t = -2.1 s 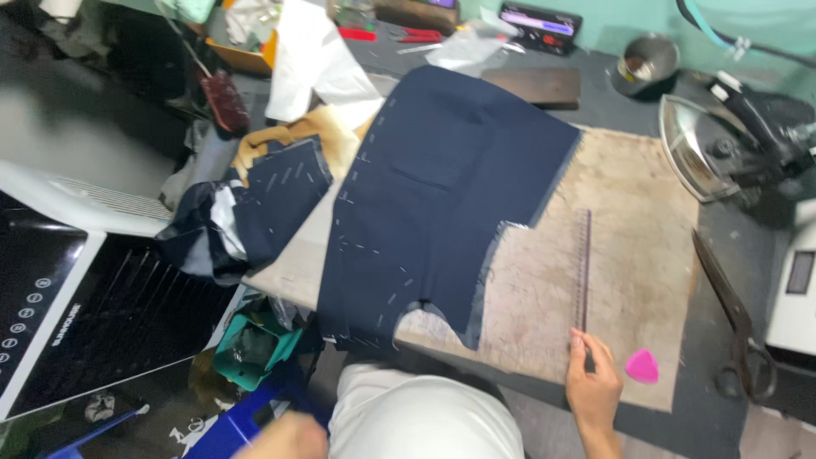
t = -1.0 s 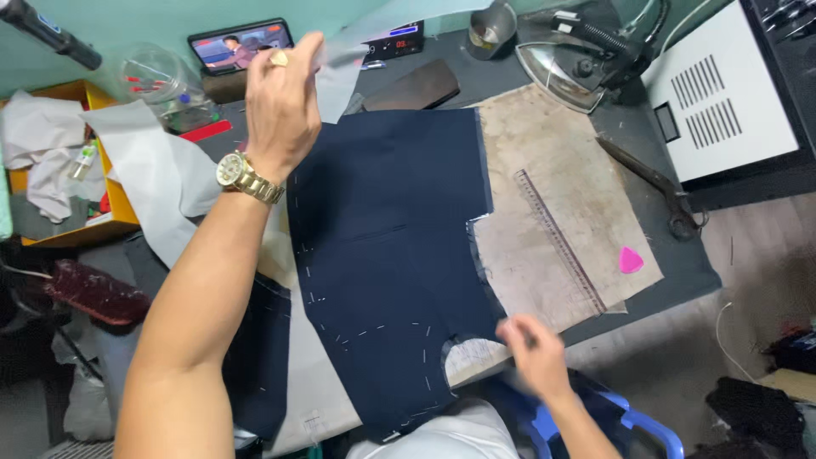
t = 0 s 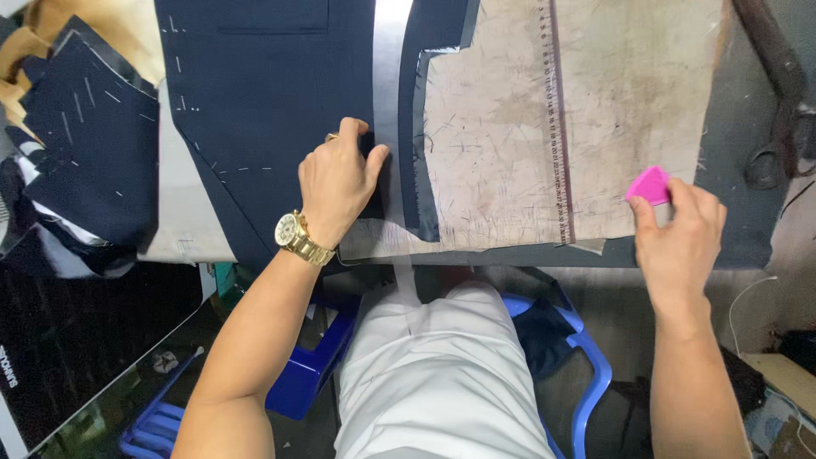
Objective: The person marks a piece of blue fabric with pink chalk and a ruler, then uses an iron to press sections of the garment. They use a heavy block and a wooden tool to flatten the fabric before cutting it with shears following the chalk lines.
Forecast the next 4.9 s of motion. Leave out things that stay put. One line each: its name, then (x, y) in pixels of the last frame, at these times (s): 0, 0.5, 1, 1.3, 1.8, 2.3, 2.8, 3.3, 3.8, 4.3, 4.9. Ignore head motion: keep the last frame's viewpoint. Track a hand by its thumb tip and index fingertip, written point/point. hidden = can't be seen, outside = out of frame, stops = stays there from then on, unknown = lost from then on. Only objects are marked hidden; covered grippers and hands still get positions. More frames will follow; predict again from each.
translucent curved ruler: (390, 108) (398, 150) (404, 123) (403, 116) stops
pink tailor's chalk: (650, 187) (598, 239) (447, 248) (432, 254) (426, 255) stops
left hand: (378, 146)/(365, 139) (404, 204)/(402, 157) (408, 148)/(413, 91) (406, 148)/(412, 94) (405, 146)/(411, 93) (404, 146)/(408, 92) (406, 144)/(411, 91) stops
right hand: (634, 203)/(662, 189) (584, 227)/(584, 223) (438, 247)/(434, 235) (425, 253)/(427, 250) (420, 255)/(424, 258) (415, 251)/(421, 259) (414, 250)/(422, 257) stops

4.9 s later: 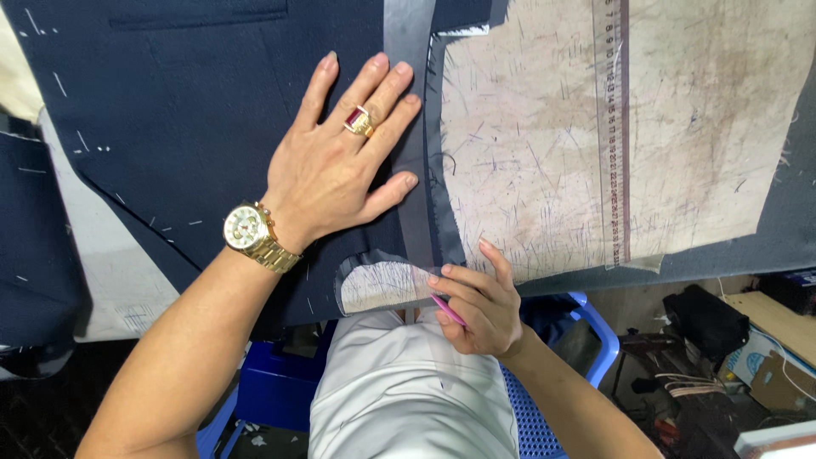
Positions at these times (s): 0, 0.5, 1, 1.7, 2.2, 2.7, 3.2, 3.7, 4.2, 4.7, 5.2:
left hand: (419, 174)/(419, 99) (413, 176)/(410, 103) (404, 164)/(405, 95) (404, 163)/(406, 97) (403, 163)/(407, 95) (408, 162)/(410, 90) (419, 158)/(417, 85) (416, 174)/(412, 120) (411, 173)/(408, 104) (403, 165)/(401, 103) (403, 165)/(404, 103)
right hand: (447, 314)/(454, 312) (441, 315)/(453, 311) (437, 311)/(448, 312) (434, 306)/(445, 310) (432, 304)/(436, 305) (441, 310)/(447, 306) (452, 309)/(459, 308) (451, 314)/(462, 314) (444, 311)/(456, 307) (439, 309)/(447, 301) (440, 308)/(447, 304)

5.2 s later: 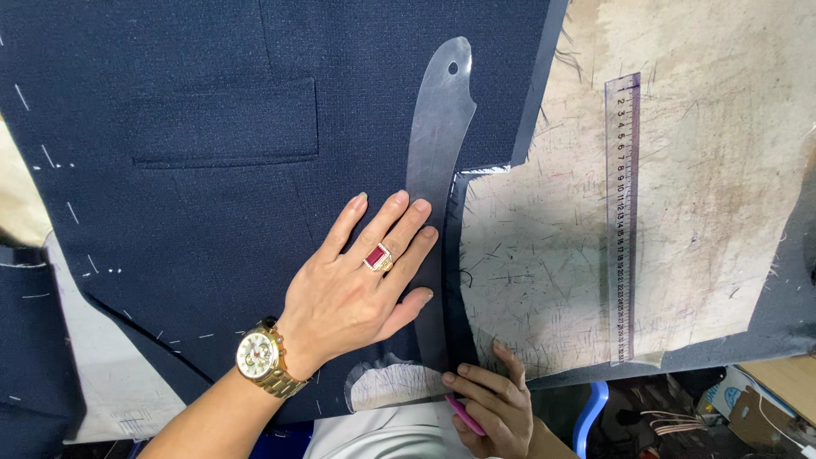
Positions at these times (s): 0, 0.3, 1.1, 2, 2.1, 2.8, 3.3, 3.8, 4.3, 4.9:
translucent curved ruler: (426, 246) (426, 245) (434, 248) (439, 265) (439, 266) (437, 266) (438, 260) (437, 255) (436, 263) (431, 258)
pink tailor's chalk: (464, 414) (466, 415) (471, 415) (472, 420) (472, 421) (470, 419) (471, 422) (471, 420) (470, 417) (519, 217)
left hand: (429, 286)/(433, 233) (430, 287)/(434, 232) (441, 289)/(444, 232) (446, 294)/(444, 239) (445, 295)/(445, 240) (444, 295)/(444, 240) (448, 298)/(448, 238) (446, 294)/(449, 238) (439, 324)/(446, 232) (432, 321)/(440, 232)
right hand: (461, 420)/(466, 411) (461, 420)/(467, 413) (470, 422)/(477, 412) (471, 427)/(478, 417) (471, 428)/(476, 418) (469, 428)/(475, 418) (470, 432)/(475, 420) (471, 425)/(473, 414) (465, 418)/(461, 401) (513, 223)/(500, 245)

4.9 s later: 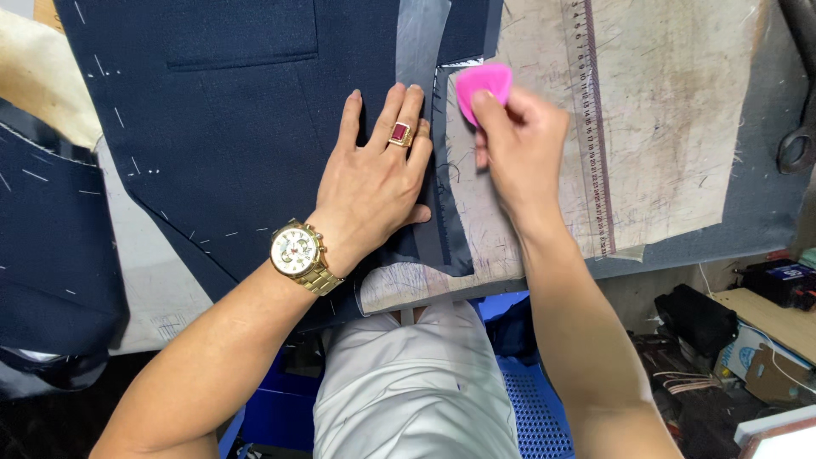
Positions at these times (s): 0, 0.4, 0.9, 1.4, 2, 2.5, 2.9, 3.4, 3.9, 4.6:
translucent curved ruler: (416, 153) (413, 154) (413, 156) (417, 150) (420, 155) (423, 172) (409, 184) (388, 202) (38, 206) (80, 287)
pink tailor's chalk: (482, 89) (461, 72) (457, 111) (457, 81) (466, 188) (444, 169) (469, 308) (406, 355) (678, 197) (668, 181)
large dark tailor's shears: (806, 70) (806, 70) (806, 70) (806, 70) (806, 70) (806, 70) (806, 70) (806, 70) (806, 70) (808, 87)
right hand: (477, 95)/(469, 119) (454, 68)/(450, 87) (453, 108)/(448, 118) (453, 80)/(450, 106) (465, 196)/(484, 226) (445, 178)/(458, 206) (464, 313)/(502, 334) (418, 379)/(413, 374) (696, 203)/(728, 228) (788, 158)/(800, 129)

